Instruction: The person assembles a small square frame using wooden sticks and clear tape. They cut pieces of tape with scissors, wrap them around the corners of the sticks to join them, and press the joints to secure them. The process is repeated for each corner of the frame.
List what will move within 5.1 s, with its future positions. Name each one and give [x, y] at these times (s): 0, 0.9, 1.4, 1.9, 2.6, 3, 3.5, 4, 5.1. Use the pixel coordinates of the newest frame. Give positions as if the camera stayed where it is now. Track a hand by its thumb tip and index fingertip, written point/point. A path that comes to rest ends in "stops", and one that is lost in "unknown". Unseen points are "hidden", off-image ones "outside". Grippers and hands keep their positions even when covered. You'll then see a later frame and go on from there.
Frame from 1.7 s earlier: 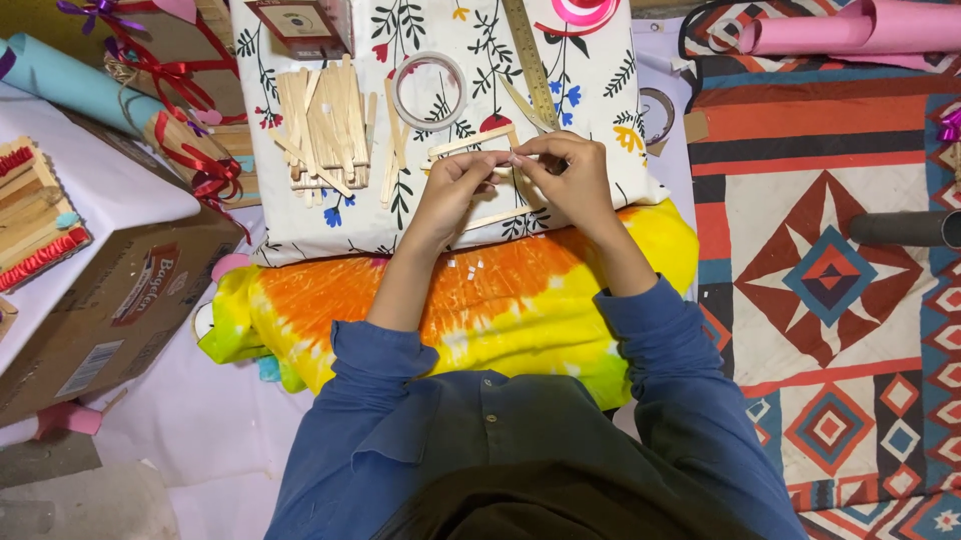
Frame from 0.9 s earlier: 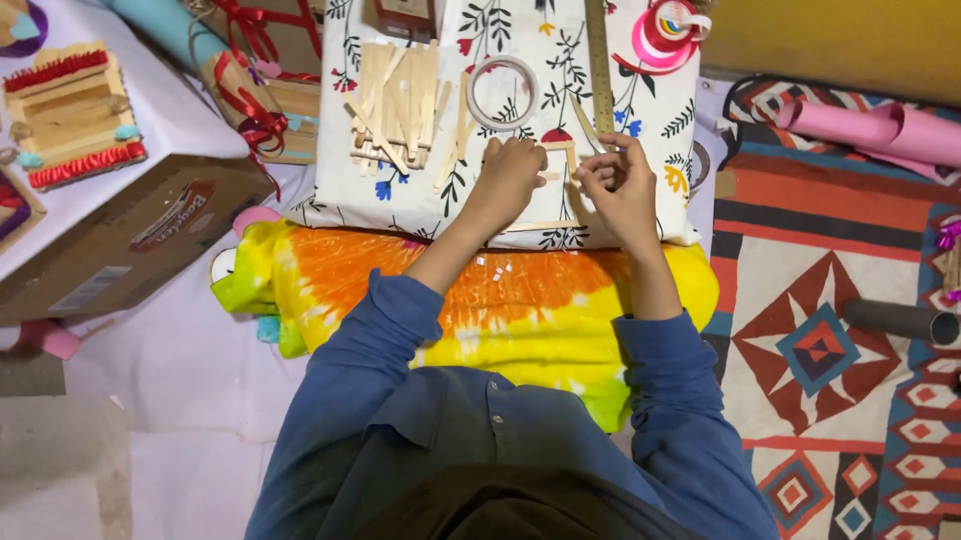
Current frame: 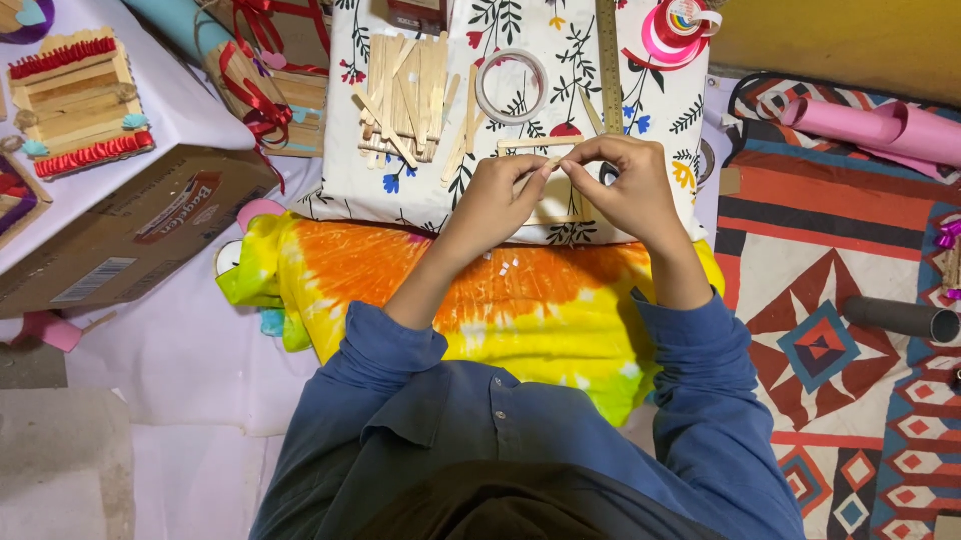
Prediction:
wooden craft stick: hidden hidden hidden [532, 191] [509, 149] [498, 139] [506, 135] [508, 146] [509, 152]
left hand: [543, 172]/[558, 172] [547, 164]/[561, 166] [542, 165]/[555, 169] [546, 183]/[566, 182] [489, 146]/[483, 136] [485, 134]/[480, 119] [539, 153]/[542, 158] [540, 168]/[541, 173] [540, 176]/[543, 180]
right hand: [570, 165]/[570, 167] [571, 160]/[574, 166] [584, 149]/[601, 125] [560, 163]/[563, 172] [552, 169]/[542, 171] [555, 144]/[553, 140] [557, 159]/[564, 143] [565, 173]/[562, 172] [580, 177]/[553, 179]

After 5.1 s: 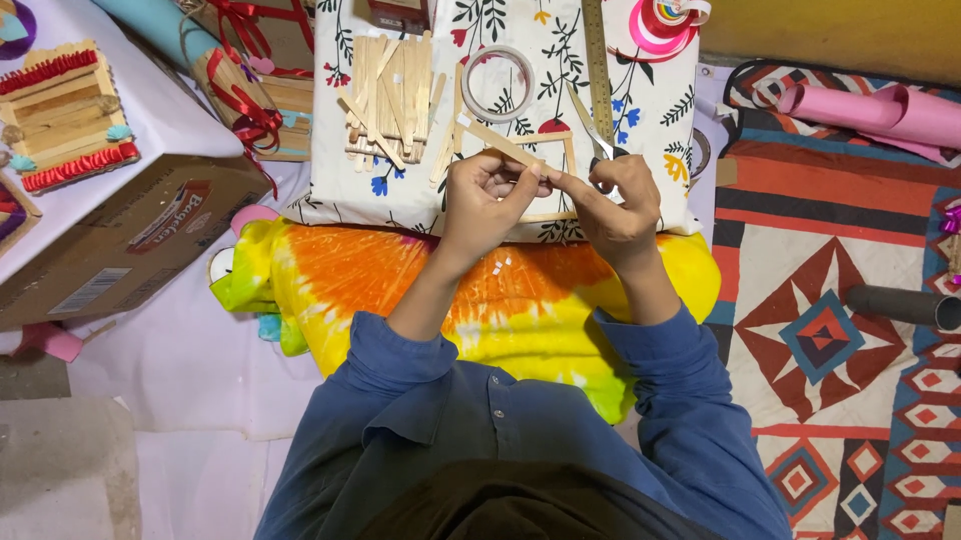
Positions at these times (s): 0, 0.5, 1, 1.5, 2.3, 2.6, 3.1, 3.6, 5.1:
wooden craft stick: [503, 145] [508, 147] [509, 147] [510, 147] [520, 156] stops
right hand: [576, 170]/[547, 172] [569, 170]/[554, 175] [570, 174]/[552, 177] [568, 176]/[550, 179] [565, 178]/[569, 186] [565, 176]/[569, 186] [566, 187]/[564, 188] stops

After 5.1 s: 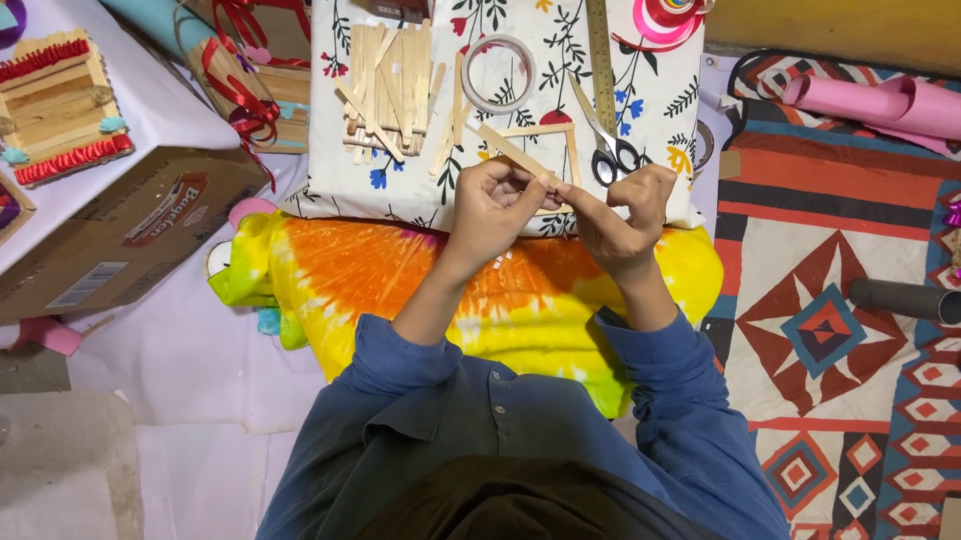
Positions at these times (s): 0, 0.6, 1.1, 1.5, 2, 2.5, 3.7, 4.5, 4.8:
wooden craft stick: [514, 153] [516, 155] [517, 156] [517, 157] [518, 160] [527, 165] [514, 133] [552, 175] [532, 167]
left hand: [546, 179]/[547, 183] [549, 180]/[549, 184] [552, 179]/[553, 183] [550, 181]/[551, 186] [553, 185]/[553, 189] [557, 192]/[555, 190] [528, 156]/[528, 164] [544, 217]/[545, 214] [520, 183]/[529, 192]
right hand: [568, 183]/[560, 182] [569, 182]/[565, 184] [571, 183]/[567, 183] [572, 181]/[567, 183] [570, 186]/[576, 191] [572, 179]/[580, 189] [603, 163]/[605, 174] [569, 138]/[566, 137] [572, 145]/[576, 147]

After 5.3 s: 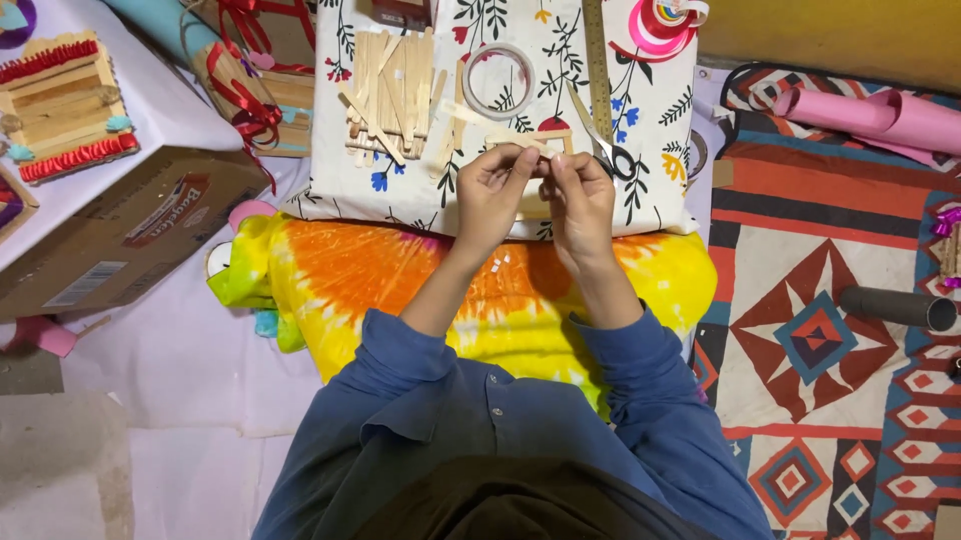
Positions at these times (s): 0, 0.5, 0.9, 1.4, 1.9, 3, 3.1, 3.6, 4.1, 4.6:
wooden craft stick: [499, 129] [502, 130] [501, 139] [507, 145] [508, 149] [513, 149] [517, 153] [522, 157] [508, 151] [555, 173]
left hand: [534, 152]/[541, 155] [540, 164]/[537, 168] [545, 167]/[544, 172] [544, 173]/[543, 176] [546, 176]/[545, 181] [547, 185]/[545, 188] [552, 189]/[548, 192] [551, 193]/[549, 195] [541, 180]/[540, 188] [547, 199]/[552, 204]
right hand: [557, 157]/[557, 170] [550, 170]/[554, 168] [556, 170]/[555, 173] [559, 176]/[556, 179] [561, 179]/[559, 182] [565, 184]/[573, 188] [568, 186]/[576, 190] [567, 180]/[577, 187] [572, 203]/[589, 199] [598, 171]/[588, 168]

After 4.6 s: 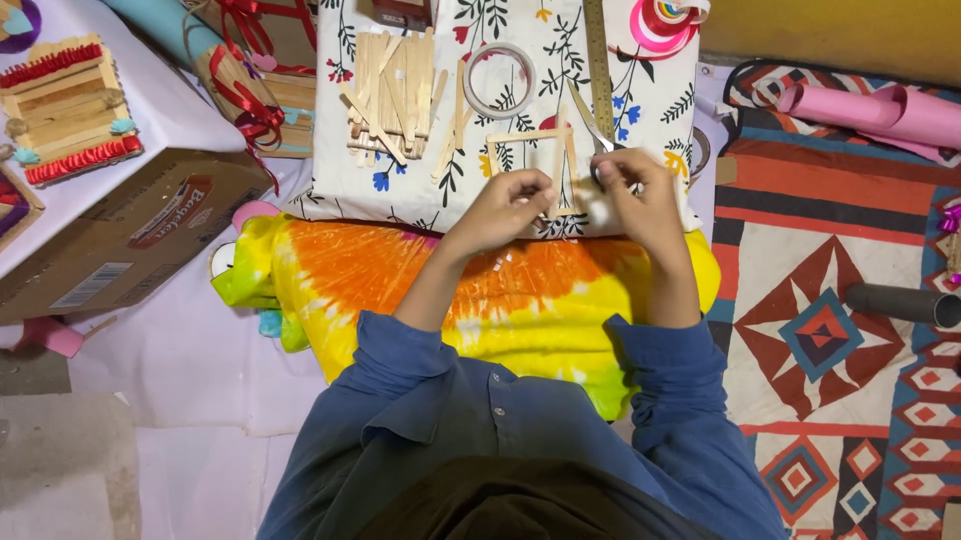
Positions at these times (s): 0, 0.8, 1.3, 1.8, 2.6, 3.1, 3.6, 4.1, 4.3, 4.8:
wooden craft stick: [559, 168] [620, 156] [622, 130] [600, 118] [582, 122] [565, 123] [559, 125] stops
square wooden stick frame: [533, 174] [535, 170] [542, 149] [519, 116] [506, 123] stops
left hand: [550, 194]/[556, 200] [538, 146]/[539, 125] [499, 124]/[497, 113] [469, 116]/[465, 104] [515, 162]/[524, 149] [526, 174]/[523, 153] [536, 183]/[526, 157] [537, 188]/[527, 164] [536, 187]/[527, 168] [534, 182]/[524, 171]
right hand: [603, 165]/[592, 163] [622, 155]/[610, 170] [621, 147]/[605, 148] [573, 124]/[570, 128] [556, 129]/[554, 137] [567, 135]/[564, 125] [557, 139]/[559, 130] [554, 140]/[556, 136] stops

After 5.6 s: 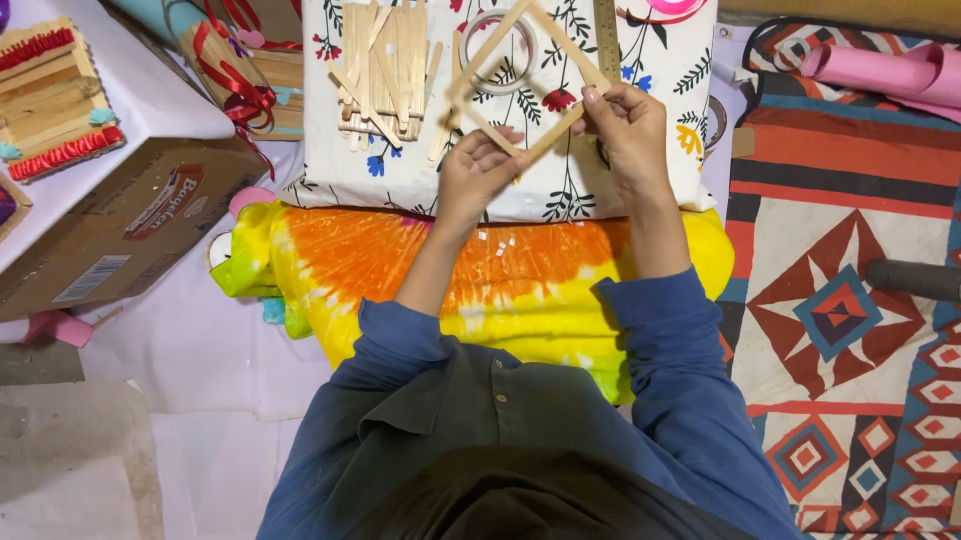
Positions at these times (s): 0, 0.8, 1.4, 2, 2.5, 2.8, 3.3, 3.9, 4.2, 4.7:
wooden craft stick: [565, 125] [538, 139] [532, 177] [541, 170] stops
square wooden stick frame: [529, 81] [530, 81] [531, 131] stops
roll of clear tape: [499, 52] [499, 52] [499, 52] [499, 52] [506, 20] outside [531, 98] [517, 98] [523, 104] [515, 119]
left hand: [521, 164]/[509, 133] [494, 151]/[491, 150] [490, 181]/[479, 181] [413, 112]/[415, 100] [500, 50]/[505, 47] [520, 43]/[525, 25] [543, 125]/[548, 109] [533, 131]/[537, 105] [536, 132]/[549, 107] [524, 139]/[529, 121]
right hand: [588, 95]/[587, 99] [592, 119]/[590, 126] [578, 169]/[582, 169] [603, 133]/[603, 123] [544, 31]/[535, 33] [565, 6]/outside [572, 104]/[570, 81] [548, 113]/[549, 110] [569, 124]/[577, 83] [616, 149]/[633, 143]

